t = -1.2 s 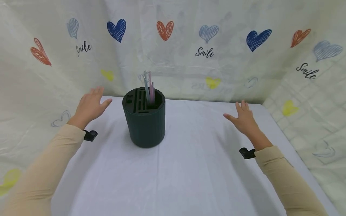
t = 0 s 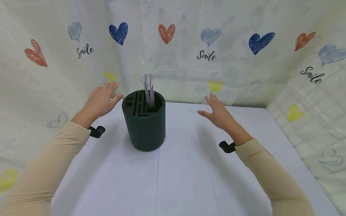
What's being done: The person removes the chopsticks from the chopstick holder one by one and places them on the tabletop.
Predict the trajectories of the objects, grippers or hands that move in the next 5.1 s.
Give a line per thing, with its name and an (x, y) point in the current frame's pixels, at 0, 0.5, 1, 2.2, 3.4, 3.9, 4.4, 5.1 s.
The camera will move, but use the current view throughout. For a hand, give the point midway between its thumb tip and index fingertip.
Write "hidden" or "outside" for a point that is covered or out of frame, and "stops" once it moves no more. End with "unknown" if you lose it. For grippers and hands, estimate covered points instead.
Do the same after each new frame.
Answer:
pink chopstick: (150, 91) (150, 91) (150, 91) (150, 91) (150, 91) (150, 91) (150, 90) (154, 76)
left hand: (123, 90) (132, 91) unknown
right hand: (207, 104) (195, 100) (190, 100) (176, 93) (158, 84) (155, 83) (153, 83) (158, 66)

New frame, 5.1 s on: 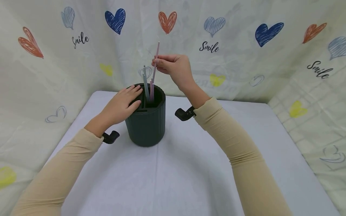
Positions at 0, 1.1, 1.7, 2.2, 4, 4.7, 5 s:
pink chopstick: (155, 70) (183, 44) (196, 75) (187, 107) (178, 137) (178, 140) (178, 140)
right hand: (158, 59) (196, 21) (204, 56) (193, 87) (183, 119) (182, 122) (182, 123)

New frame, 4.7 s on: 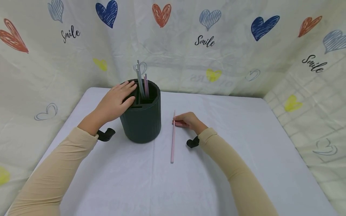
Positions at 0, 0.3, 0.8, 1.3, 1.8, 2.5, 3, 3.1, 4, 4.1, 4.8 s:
right hand: (178, 119) (178, 119) (179, 120) (182, 110) (180, 96) (168, 80) (158, 80) (157, 79) (152, 83) (152, 83) (151, 85)

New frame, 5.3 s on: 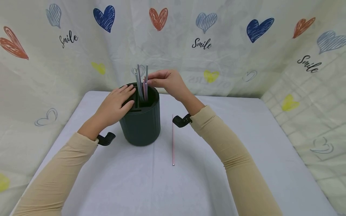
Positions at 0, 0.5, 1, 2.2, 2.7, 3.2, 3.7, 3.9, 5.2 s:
blue chopstick: (146, 84) (154, 75) (160, 63) (199, 73) (194, 97) (192, 113) (187, 124) (186, 128) (183, 137)
right hand: (152, 79) (159, 64) (169, 50) (209, 59) (201, 81) (197, 96) (190, 107) (189, 110) (186, 120)

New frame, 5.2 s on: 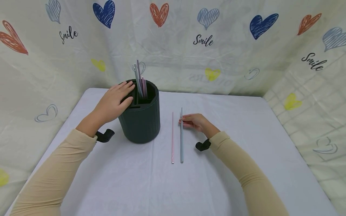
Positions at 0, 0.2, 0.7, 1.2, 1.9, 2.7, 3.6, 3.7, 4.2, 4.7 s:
right hand: (186, 118) (186, 119) (185, 120) (185, 122) (186, 116) (176, 94) (165, 85) (162, 85) (153, 86) (149, 88)

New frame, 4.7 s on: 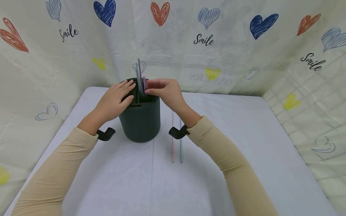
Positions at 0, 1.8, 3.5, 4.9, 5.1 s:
purple chopstick: (146, 88) (164, 67) (194, 96) (190, 129) (189, 131)
right hand: (150, 87) (172, 56) (201, 75) (194, 111) (194, 113)

